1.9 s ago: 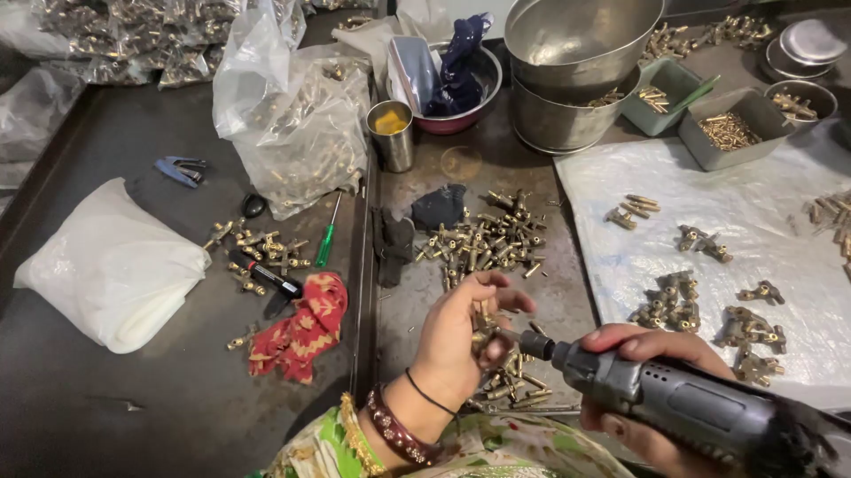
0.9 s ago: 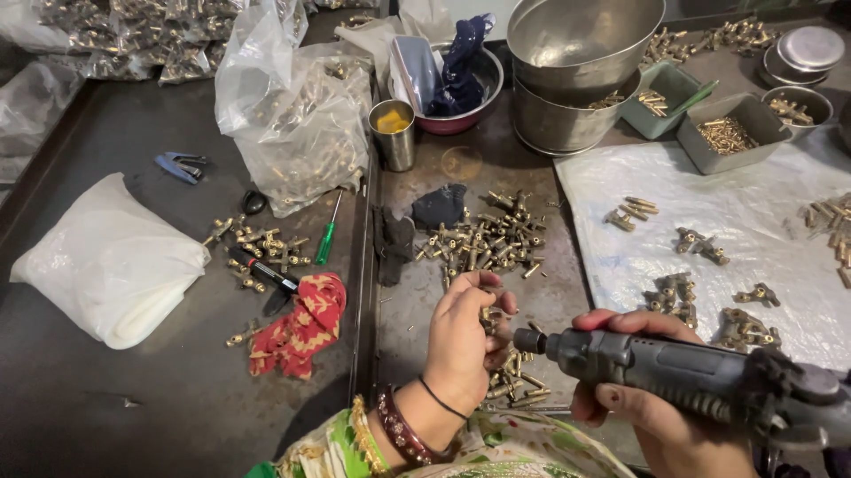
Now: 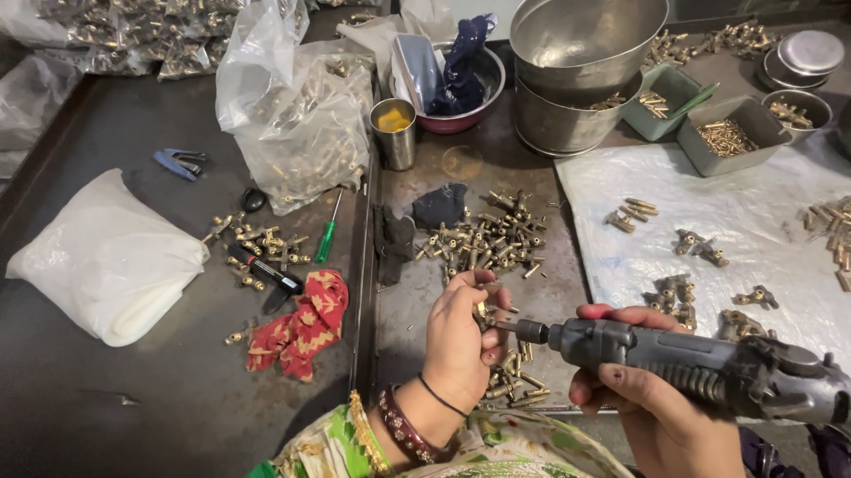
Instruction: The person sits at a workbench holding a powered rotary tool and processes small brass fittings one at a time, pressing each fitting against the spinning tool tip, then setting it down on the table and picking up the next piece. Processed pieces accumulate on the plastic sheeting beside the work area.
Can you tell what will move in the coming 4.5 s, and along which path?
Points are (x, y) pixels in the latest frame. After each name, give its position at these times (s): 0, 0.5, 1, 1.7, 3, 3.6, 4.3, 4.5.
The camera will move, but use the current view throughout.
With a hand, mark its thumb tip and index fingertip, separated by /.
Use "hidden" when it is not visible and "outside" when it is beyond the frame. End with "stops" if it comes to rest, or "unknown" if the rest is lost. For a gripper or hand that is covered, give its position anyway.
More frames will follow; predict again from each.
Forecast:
grey powered rotary tool: (678, 360) (673, 355) (669, 354) (693, 361) (678, 378) (680, 370) (686, 402) (686, 407)
brass valve fitting: (484, 315) (487, 315) (485, 315) (466, 322) hidden hidden hidden hidden
brass valve fitting: hidden hidden hidden hidden (480, 319) (470, 291) (482, 321) (481, 316)
left hand: (479, 293)/(489, 279) (478, 293)/(484, 281) (478, 293)/(485, 280) (465, 287)/(476, 289) (474, 308)/(481, 307) (469, 272)/(490, 266) (487, 282)/(515, 284) (483, 290)/(502, 282)
right hand: (611, 373)/(605, 320) (612, 364)/(603, 318) (606, 362)/(599, 318) (626, 358)/(637, 320) (618, 377)/(628, 341) (617, 371)/(622, 329) (603, 412)/(620, 350) (603, 416)/(621, 355)

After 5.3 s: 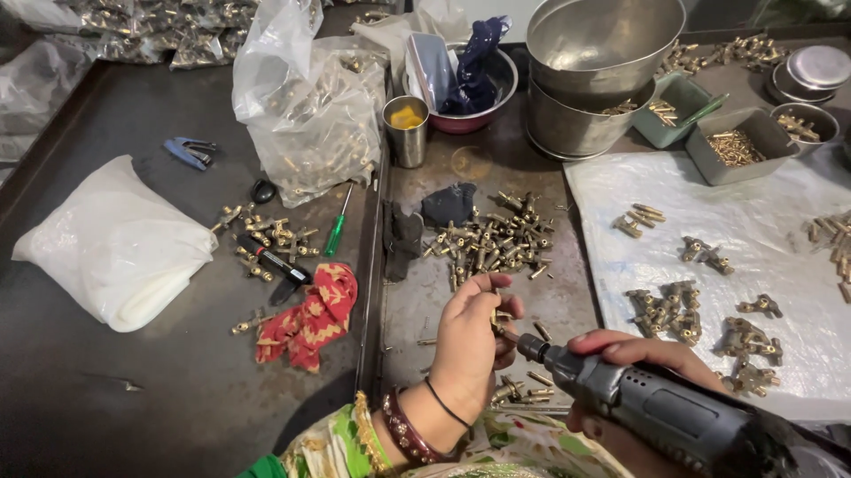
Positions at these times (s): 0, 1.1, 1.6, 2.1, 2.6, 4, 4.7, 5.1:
grey powered rotary tool: (670, 412) (710, 410) (706, 419) (697, 412) (724, 411) (713, 392) (760, 404) (749, 422)
brass valve fitting: hidden hidden hidden (467, 361) (483, 327) (492, 331) (533, 313) (523, 317)
left hand: (496, 304)/(506, 285) (492, 313)/(477, 314) (547, 290)/(538, 280) (470, 374)/(460, 361) (488, 342)/(490, 329) (507, 327)/(516, 306) (542, 288)/(558, 276) (535, 293)/(556, 278)
right hand: (590, 414)/(613, 352) (635, 415)/(658, 361) (640, 430)/(659, 373) (629, 417)/(647, 365) (657, 414)/(677, 366) (654, 400)/(672, 349) (664, 410)/(690, 349) (661, 425)/(679, 356)

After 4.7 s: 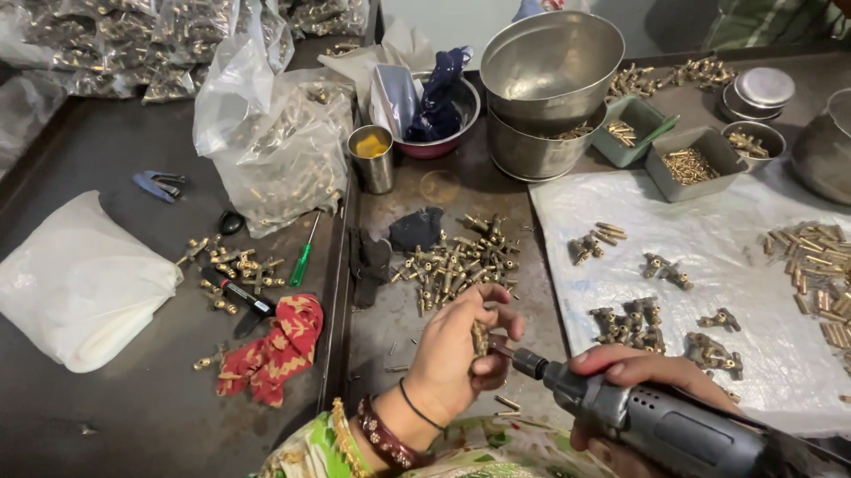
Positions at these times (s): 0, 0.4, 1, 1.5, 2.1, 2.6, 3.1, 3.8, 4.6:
grey powered rotary tool: (675, 425) (668, 443) outside outside outside outside outside (610, 405) (601, 397)
brass valve fitting: (479, 339) (466, 343) (464, 364) (468, 381) (468, 391) (468, 397) (463, 378) hidden hidden
left hand: (486, 313)/(502, 301) (477, 319)/(497, 303) (482, 339)/(509, 325) (486, 355)/(522, 344) (487, 367)/(528, 354) (486, 376)/(532, 360) (479, 355)/(516, 337) (462, 319)/(470, 296) (465, 322)/(461, 292)
right hand: (593, 433)/(612, 373) (592, 448)/(606, 379) outside/(606, 421) outside/(600, 475) outside outside outside/(616, 447) (567, 414)/(574, 377) (562, 413)/(568, 373)

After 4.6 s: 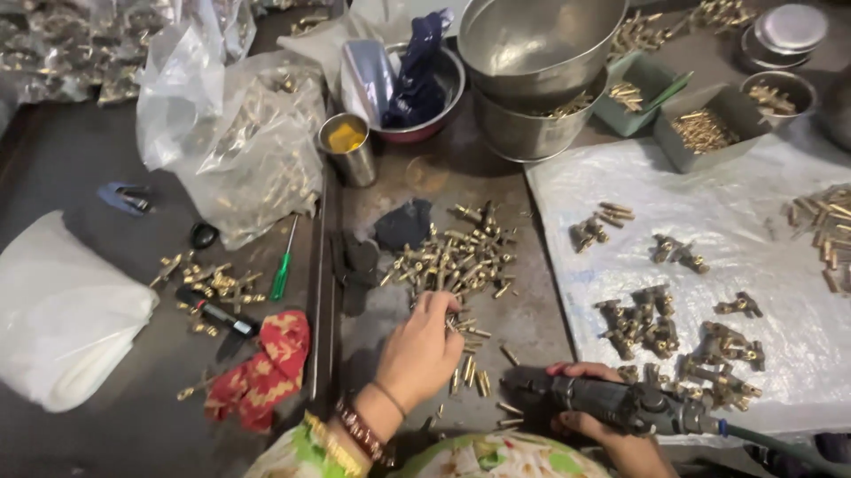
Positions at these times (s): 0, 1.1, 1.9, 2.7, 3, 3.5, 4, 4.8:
grey powered rotary tool: (605, 401) (607, 387) (616, 392) (664, 467) outside outside outside outside
brass valve fitting: hidden hidden (451, 316) (443, 350) (448, 358) (460, 364) (464, 376) (469, 385)
left hand: (455, 332)/(450, 299) (475, 305)/(451, 309) (449, 325)/(456, 310) (448, 307)/(459, 337) (454, 320)/(482, 321) (463, 337)/(478, 323) (468, 350)/(478, 333) (476, 360)/(490, 344)
right hand: (563, 419)/(569, 376) (568, 407)/(570, 367) (574, 408)/(574, 370) (634, 473)/(614, 402) outside/(586, 423) outside/(567, 436) outside/(554, 465) outside

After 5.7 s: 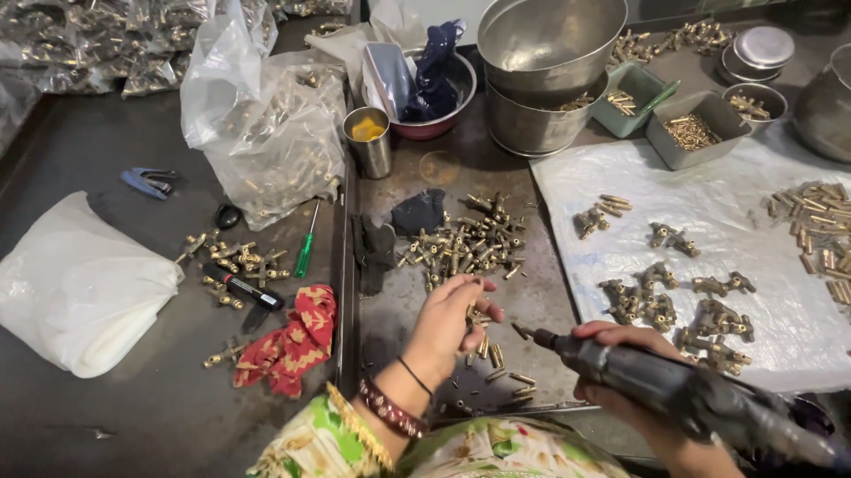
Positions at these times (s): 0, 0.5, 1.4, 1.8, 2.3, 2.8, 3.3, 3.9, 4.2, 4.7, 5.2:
grey powered rotary tool: (658, 380) (641, 361) (643, 364) (644, 359) (637, 353) (644, 357) (665, 378) (679, 428) (645, 430) (637, 390) (645, 379)
brass valve fitting: hidden hidden hidden hidden hidden (411, 303) (415, 280) (482, 326) (482, 327) (476, 313) (478, 314)
left hand: (471, 285)/(484, 289) (486, 305)/(484, 280) (428, 286)/(429, 275) (445, 280)/(441, 267) (447, 306)/(441, 291) (438, 329)/(444, 319) (415, 269)/(432, 256) (484, 301)/(500, 291) (479, 305)/(492, 291) (464, 289)/(475, 279) (469, 295)/(476, 283)
right hand: (587, 397)/(600, 344) (601, 368)/(606, 337) (606, 375)/(608, 340) (607, 369)/(610, 334) (609, 369)/(613, 333) (611, 370)/(614, 334) (614, 390)/(623, 348) (630, 451)/(625, 379) (591, 439)/(594, 378) (562, 406)/(580, 341) (580, 390)/(595, 332)

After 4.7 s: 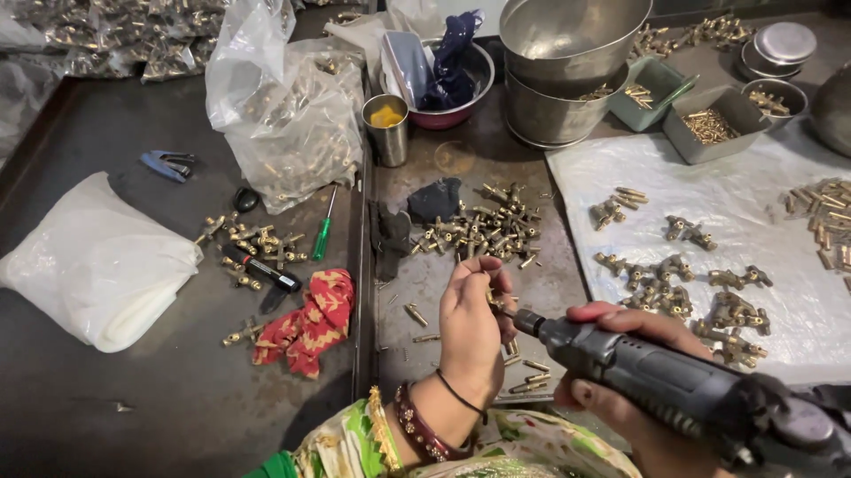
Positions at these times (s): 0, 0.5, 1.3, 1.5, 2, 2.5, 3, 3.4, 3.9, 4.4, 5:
grey powered rotary tool: (665, 377) (670, 368) (653, 356) (643, 356) (645, 357) (646, 353) (635, 354) (673, 347) (689, 367) (675, 367) (659, 368)
brass valve fitting: hidden hidden hidden hidden hidden hidden (461, 292) (491, 294) (496, 295) stops
left hand: (485, 277)/(496, 268) (489, 284)/(495, 273) (488, 322)/(457, 325) (472, 315)/(448, 319) (444, 231)/(445, 225) (442, 258)/(441, 247) (471, 307)/(474, 295) (494, 261)/(503, 280) (496, 270)/(510, 260) (498, 277)/(509, 264) (494, 277)/(502, 264)
right hand: (586, 392)/(606, 328) (603, 378)/(619, 322) (614, 365)/(618, 336) (612, 366)/(618, 333) (610, 370)/(612, 335) (611, 365)/(612, 333) (604, 366)/(604, 333) (611, 370)/(622, 316) (615, 383)/(635, 323) (603, 376)/(625, 319) (589, 376)/(600, 323)

